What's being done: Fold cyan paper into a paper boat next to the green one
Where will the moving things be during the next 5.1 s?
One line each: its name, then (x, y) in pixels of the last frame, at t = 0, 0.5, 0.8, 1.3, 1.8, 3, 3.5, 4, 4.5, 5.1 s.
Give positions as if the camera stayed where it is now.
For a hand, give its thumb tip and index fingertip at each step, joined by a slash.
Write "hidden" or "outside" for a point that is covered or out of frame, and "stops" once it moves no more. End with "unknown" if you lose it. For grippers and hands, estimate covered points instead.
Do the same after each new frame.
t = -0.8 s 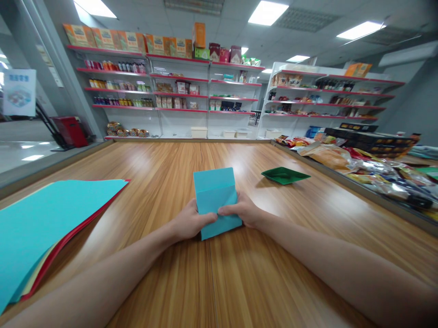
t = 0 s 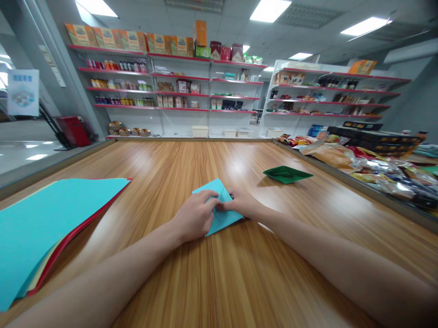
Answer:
left hand: (212, 208)/(222, 201) (207, 223)/(217, 206) (208, 224)/(215, 207) (214, 230)/(221, 209) stops
right hand: (219, 207)/(220, 207) (220, 209)/(218, 205) (221, 228)/(217, 229) (226, 231)/(216, 232) (224, 234)/(218, 236) stops

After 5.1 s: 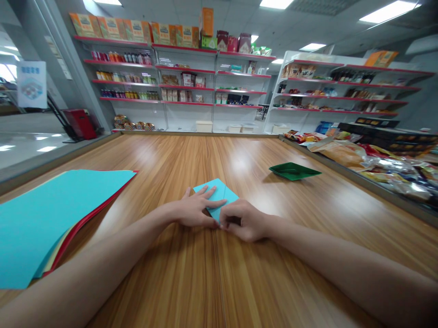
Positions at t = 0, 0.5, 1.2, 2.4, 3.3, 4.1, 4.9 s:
left hand: (221, 227)/(227, 201) (220, 228)/(224, 195) (218, 234)/(228, 206) (222, 227)/(223, 218) (221, 226)/(224, 215) (218, 226)/(221, 216) (223, 219)/(225, 212)
right hand: (231, 226)/(227, 232) (229, 223)/(224, 227) (229, 227)/(229, 234) (226, 220)/(221, 221) (227, 214)/(224, 215) (226, 211)/(219, 210) (227, 207)/(223, 206)

